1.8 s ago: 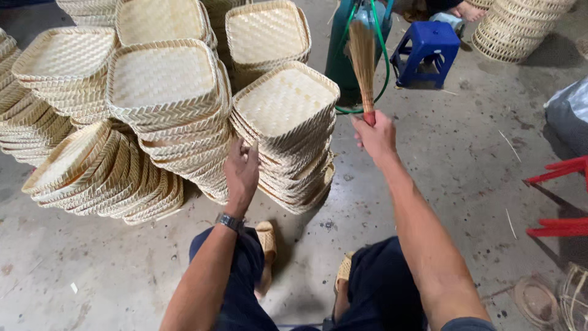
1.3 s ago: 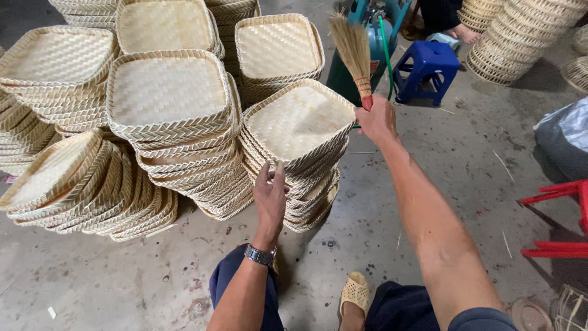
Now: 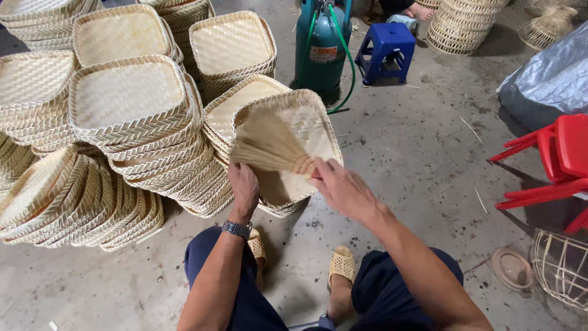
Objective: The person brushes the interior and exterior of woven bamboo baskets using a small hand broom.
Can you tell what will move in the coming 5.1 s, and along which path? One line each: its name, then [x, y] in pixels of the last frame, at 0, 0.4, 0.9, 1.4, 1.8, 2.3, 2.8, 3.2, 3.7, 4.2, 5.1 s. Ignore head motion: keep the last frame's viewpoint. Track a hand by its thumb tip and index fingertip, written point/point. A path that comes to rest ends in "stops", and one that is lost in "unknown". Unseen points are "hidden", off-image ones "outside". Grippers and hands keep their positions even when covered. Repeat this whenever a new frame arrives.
small straw hand broom: [283, 154] [276, 156] [271, 155] [290, 183] [257, 199] [241, 223] [217, 237] [152, 206] [212, 223] [267, 125] [248, 167]
square woven bamboo basket: [289, 147] [267, 150] [273, 145] [224, 130] [155, 157] [155, 185] [156, 198] [195, 199] [164, 197] [199, 208] [228, 208]
left hand: [246, 150]/[246, 140] [232, 157]/[235, 144] [229, 158]/[229, 143] [173, 154]/[167, 136] [107, 189]/[99, 167] [101, 219]/[87, 197] [111, 230]/[90, 215] [151, 227]/[136, 210] [113, 238]/[98, 221] [138, 236]/[138, 219] [240, 202]/[236, 195]
right hand: [317, 172]/[318, 158] [312, 179]/[303, 177] [311, 166]/[305, 162] [316, 191]/[311, 188] [282, 215]/[261, 206] [258, 222]/[249, 207] [238, 244]/[231, 219] [204, 216]/[195, 209] [254, 221]/[247, 219] [269, 181]/[289, 178] [265, 225]/[272, 203]

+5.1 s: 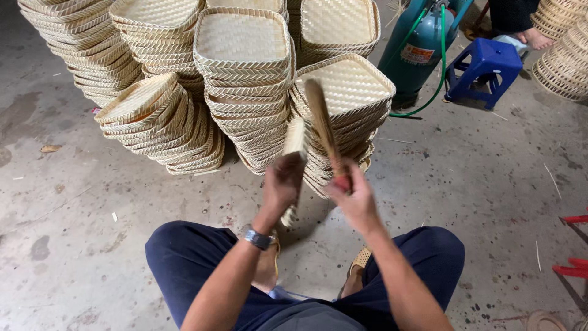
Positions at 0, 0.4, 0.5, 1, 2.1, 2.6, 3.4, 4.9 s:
small straw hand broom: [325, 133] [352, 181] [292, 151] [344, 178] [291, 133] [301, 177] [335, 101] [329, 137]
square woven bamboo basket: [294, 165] [278, 166] [277, 151] [261, 134] [274, 140] [244, 118] [286, 161] [259, 141]
left hand: [304, 165]/[301, 157] [255, 150]/[255, 139] [251, 146]/[256, 133] [210, 123]/[214, 109] [233, 141]/[232, 128] [184, 138]/[190, 127] [258, 146]/[259, 137] [191, 144]/[192, 137]
right hand: [324, 190]/[335, 173] [361, 205]/[351, 195] [341, 195]/[335, 192] [356, 199]/[368, 198] [327, 170]/[320, 160] [357, 200]/[347, 188] [360, 148]/[353, 137] [369, 166]/[365, 153]

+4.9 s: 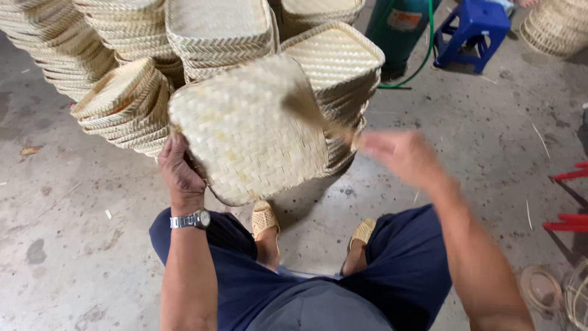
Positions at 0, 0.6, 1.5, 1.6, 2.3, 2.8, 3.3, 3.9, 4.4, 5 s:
small straw hand broom: [323, 121] [366, 199] [544, 150] [534, 172] [496, 206] [397, 30] [394, 23] [481, 50] [423, 57] [402, 77]
square woven bamboo basket: [250, 129] [252, 114] [463, 143] [461, 163] [443, 211] [423, 205] stops
square woven bamboo basket: [333, 56] [333, 56] [333, 56] [333, 56] [333, 56] [333, 56] [332, 73] [360, 96] [357, 113] [357, 112]
left hand: [178, 135]/[178, 128] [221, 120]/[222, 107] [443, 199]/[470, 179] [409, 205]/[428, 185] [330, 124]/[330, 113] [296, 96]/[290, 101] [307, 102]/[294, 97] [300, 109]/[306, 104] [313, 106]/[311, 84] [317, 102]/[317, 82]
right hand: [366, 150]/[362, 137] [383, 213]/[377, 204] [494, 178]/[504, 187] [491, 192]/[501, 201] [474, 224]/[482, 231] [385, 73]/[399, 81] [383, 73]/[394, 72] [431, 99]/[440, 100] [426, 104]/[432, 103] [426, 114]/[424, 101]

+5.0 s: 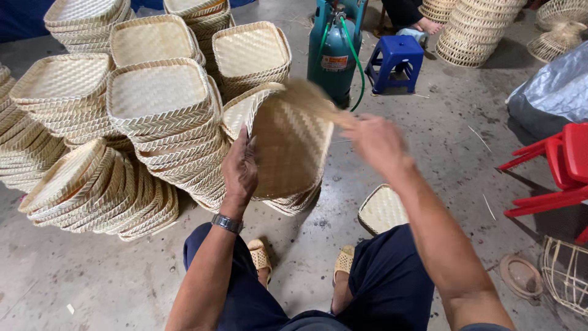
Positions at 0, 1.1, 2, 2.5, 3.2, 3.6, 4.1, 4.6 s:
small straw hand broom: [320, 107] [327, 94] [352, 112] [355, 103] [333, 126] [333, 154] [283, 187] [337, 121]
square woven bamboo basket: [289, 145] [271, 127] [267, 130] [305, 179] [288, 160] [255, 136] [245, 123] [254, 123]
left hand: [251, 144]/[246, 127] [234, 144]/[220, 128] [228, 169]/[217, 156] [231, 160]/[245, 164] [237, 165]/[248, 165] [206, 151]/[217, 152] [203, 155]/[214, 153] [199, 153]/[213, 162]
right hand: [349, 134]/[344, 123] [340, 137]/[342, 133] [339, 147]/[343, 154] [350, 152]/[356, 151] [343, 168]/[337, 155] [358, 188]/[357, 185] [313, 209]/[312, 205] [361, 162]/[359, 159]

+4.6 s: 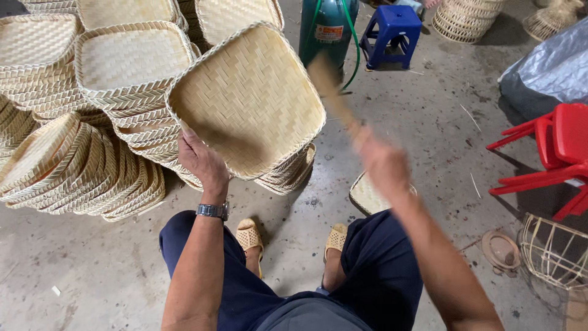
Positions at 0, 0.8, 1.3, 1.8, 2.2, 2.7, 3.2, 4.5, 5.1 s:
small straw hand broom: [336, 99] [334, 203] [355, 53] [349, 64] [326, 101] [323, 127] [381, 104] [341, 138] [339, 129]
square woven bamboo basket: [246, 99] [259, 124] [282, 141] [300, 154] [321, 150] [301, 128] [291, 122] [276, 137] [268, 119]
left hand: [186, 130]/[203, 141] [206, 117]/[209, 127] [213, 116]/[224, 129] [244, 119]/[239, 112] [322, 114]/[326, 128] [286, 132]/[293, 127] [264, 132]/[270, 129] [237, 133]/[244, 138] [209, 132]/[218, 126]
right hand: [360, 143]/[359, 140] [356, 195]/[360, 195] [358, 94]/[369, 92] [337, 111]/[348, 102] [328, 149]/[342, 137] [361, 158]/[354, 147] [376, 137]/[368, 145] [366, 151]/[366, 147] [362, 153]/[366, 146]

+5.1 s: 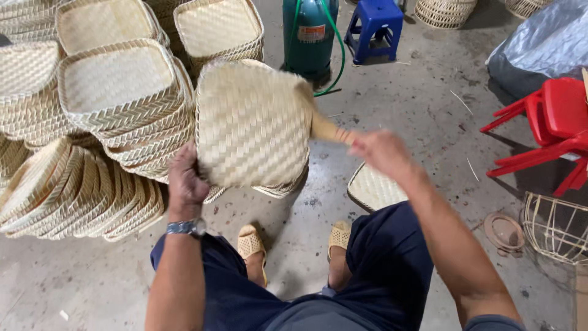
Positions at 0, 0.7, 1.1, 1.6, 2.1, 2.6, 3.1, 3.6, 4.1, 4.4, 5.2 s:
small straw hand broom: [326, 129] [307, 95] [345, 148] [293, 152] [421, 85] [471, 152] [431, 228] [426, 226] [432, 229] [403, 160] [312, 33]
square woven bamboo basket: [254, 124] [262, 106] [244, 96] [279, 105] [323, 114] [392, 143] [391, 197] [386, 199] [378, 199] stops
square woven bamboo basket: [233, 99] [233, 99] [233, 99] [233, 99] [233, 99] [233, 99] [233, 99] [233, 99] [233, 99] [233, 99] [196, 42]
left hand: [195, 142]/[205, 135] [224, 121]/[237, 124] [191, 123]/[199, 109] [235, 116]/[243, 109] [327, 149]/[324, 141] [357, 198]/[367, 172] [307, 232]/[312, 213] [298, 242]/[305, 222] [306, 196]/[310, 179] [203, 123]/[186, 123] [229, 133]/[210, 123]
right hand: [350, 151]/[354, 143] [336, 142]/[333, 135] [374, 171]/[372, 167] [330, 180]/[322, 167] [400, 128]/[399, 132] [435, 170]/[435, 174] [402, 220]/[404, 226] [397, 222]/[400, 230] [404, 233]/[403, 243] [387, 183]/[394, 187] [304, 79]/[308, 84]

